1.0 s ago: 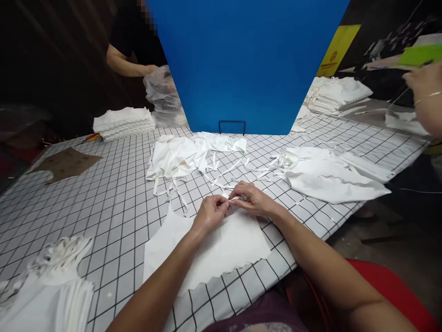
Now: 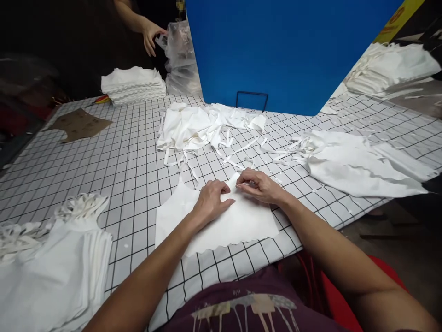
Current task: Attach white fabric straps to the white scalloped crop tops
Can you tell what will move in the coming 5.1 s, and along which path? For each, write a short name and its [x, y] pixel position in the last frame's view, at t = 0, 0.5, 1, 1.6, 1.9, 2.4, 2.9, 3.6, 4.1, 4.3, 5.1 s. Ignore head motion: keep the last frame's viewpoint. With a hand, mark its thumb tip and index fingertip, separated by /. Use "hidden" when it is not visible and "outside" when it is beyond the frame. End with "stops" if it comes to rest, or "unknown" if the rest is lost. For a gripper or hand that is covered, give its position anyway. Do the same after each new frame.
white fabric strap: [233, 184] [230, 191] [231, 195] [229, 195] [231, 193] [242, 169] [237, 161] [219, 171] stops
white fabric strap: [186, 169] [186, 169] [186, 169] [186, 169] [186, 169] [186, 169] [186, 169] [187, 176] [182, 145] [214, 175] [197, 173]
left hand: [233, 199]/[230, 194] [236, 200]/[231, 201] [237, 199]/[230, 202] [236, 199]/[229, 201] [235, 200]/[229, 201] [236, 200]/[230, 196] [243, 202]/[241, 184] [191, 204]/[197, 197] [197, 210]/[199, 193] stops
right hand: [238, 187]/[238, 189] [234, 194]/[233, 195] [235, 197]/[237, 198] [233, 197]/[236, 199] [236, 195]/[238, 199] [240, 165]/[242, 167] [235, 155]/[239, 151] [191, 172]/[201, 172] [177, 157]/[192, 160] [214, 172]/[222, 178] [189, 170]/[197, 173]

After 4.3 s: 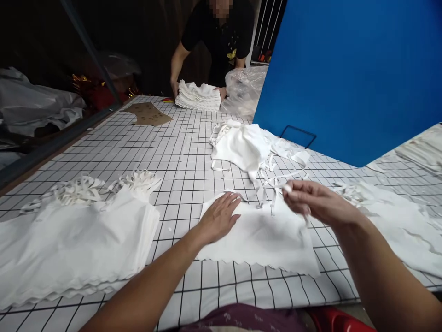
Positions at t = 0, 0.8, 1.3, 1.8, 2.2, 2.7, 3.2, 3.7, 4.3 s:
white fabric strap: [285, 190] [254, 183] [242, 185] [287, 218] [252, 199] [238, 195] [239, 196] [237, 196] [231, 194]
left hand: [239, 213]/[242, 200] [240, 214]/[241, 200] [238, 213]/[240, 200] [239, 210]/[239, 198] [246, 207]/[245, 202] [244, 203]/[246, 201] [242, 203]/[242, 201] [240, 201]/[239, 206] [232, 216]/[229, 209]
right hand: [290, 187]/[290, 195] [252, 178]/[254, 182] [244, 189]/[248, 191] [324, 242]/[317, 252] [261, 190]/[248, 192] [241, 192]/[230, 193] [241, 191]/[230, 191] [240, 196]/[234, 199] [235, 200]/[237, 199]

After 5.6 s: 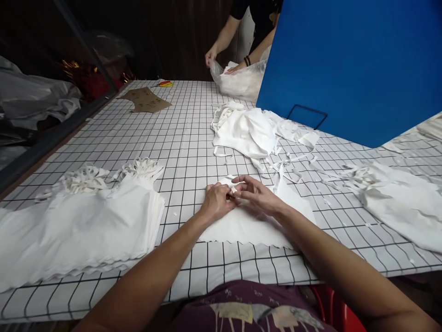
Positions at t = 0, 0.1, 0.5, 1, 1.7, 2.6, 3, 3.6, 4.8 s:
white scalloped crop top: [249, 132] [249, 132] [249, 132] [255, 129] [374, 96] [298, 232] [289, 223] [331, 224] [328, 204]
white fabric strap: [233, 187] [235, 178] [227, 159] [223, 163] [223, 163] [223, 163] hidden hidden hidden
left hand: [240, 199]/[233, 202] [239, 200]/[234, 199] [246, 225]/[250, 205] [242, 209]/[243, 197] [267, 92]/[271, 89] [275, 212]/[274, 208] [286, 258]/[286, 219] [271, 174]/[271, 186] [283, 160]/[294, 156]
right hand: [237, 189]/[234, 181] [236, 177]/[233, 170] [222, 144]/[216, 143] [265, 136]/[265, 135] outside [325, 226]/[325, 229] [331, 249]/[323, 219] unknown

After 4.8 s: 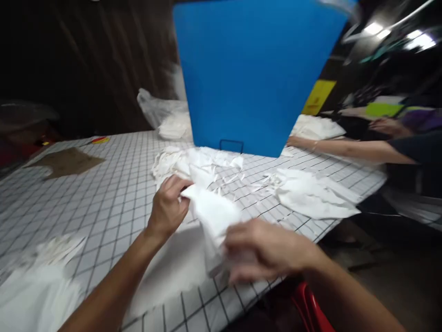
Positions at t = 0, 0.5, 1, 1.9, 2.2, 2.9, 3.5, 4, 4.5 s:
white scalloped crop top: [215, 221] [228, 217] [232, 223] [232, 214] [229, 218] [218, 208] [228, 230] [208, 204] [193, 193]
left hand: [192, 194]/[201, 188] [219, 190]/[225, 185] [199, 179]/[206, 178] [211, 195]/[217, 193] [204, 192]/[210, 189] [206, 180]/[206, 159] [227, 195]/[220, 194] [164, 134]/[162, 140] [117, 124]/[117, 135]
right hand: [233, 246]/[231, 242] [230, 187]/[231, 190] [241, 183]/[242, 177] [245, 158]/[250, 162] [245, 163]/[245, 160] [231, 210]/[223, 208] [230, 211]/[222, 204] [249, 219]/[243, 213] [281, 223]/[283, 217]

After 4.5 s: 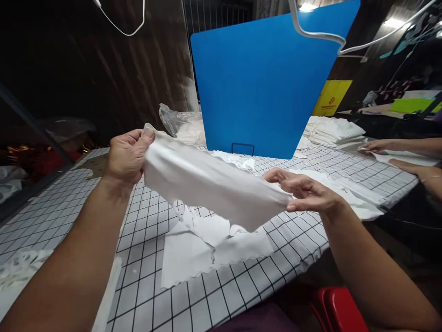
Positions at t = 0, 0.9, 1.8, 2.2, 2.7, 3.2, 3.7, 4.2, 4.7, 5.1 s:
white scalloped crop top: [214, 184] [202, 167] [217, 235] [217, 234] [219, 235] [217, 234] [214, 237] [216, 241] [215, 237] [215, 237]
left hand: [158, 131]/[155, 140] [144, 177]/[149, 171] [165, 271]/[171, 266] [170, 271]/[172, 266] [168, 261]/[167, 263] [173, 238]/[169, 247] [168, 243]/[165, 249] [169, 248]/[164, 243] [185, 242]/[182, 225] [232, 221]/[239, 215]
right hand: [290, 211]/[292, 207] [250, 181]/[255, 181] [250, 219]/[250, 215] [254, 217]/[256, 215] [260, 217]/[266, 215] [261, 234]/[270, 241] [262, 229]/[267, 233] [263, 230]/[265, 223] [253, 229]/[251, 215] [233, 196]/[237, 196]

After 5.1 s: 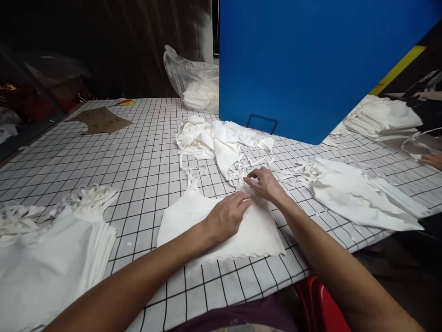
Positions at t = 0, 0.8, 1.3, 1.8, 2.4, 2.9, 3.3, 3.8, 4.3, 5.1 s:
white fabric strap: [246, 180] [250, 189] [263, 213] [281, 216] [251, 178] [249, 183] [248, 182] [237, 193] [234, 201] [234, 203]
left hand: [241, 209]/[250, 203] [254, 205]/[259, 196] [247, 204]/[260, 193] [245, 203]/[263, 190] [249, 191]/[253, 171] [250, 190]/[247, 186] [246, 189]/[245, 193] [237, 205]/[232, 203] [240, 208]/[233, 211] [240, 208]/[232, 213]
right hand: [246, 179]/[249, 180] [289, 280]/[267, 263] [254, 189]/[263, 198] [316, 264]/[305, 270] [259, 178]/[256, 180] [255, 183]/[252, 185] [252, 185]/[250, 178] [245, 194]/[244, 196] [237, 204]/[237, 205] [236, 205]/[236, 207]

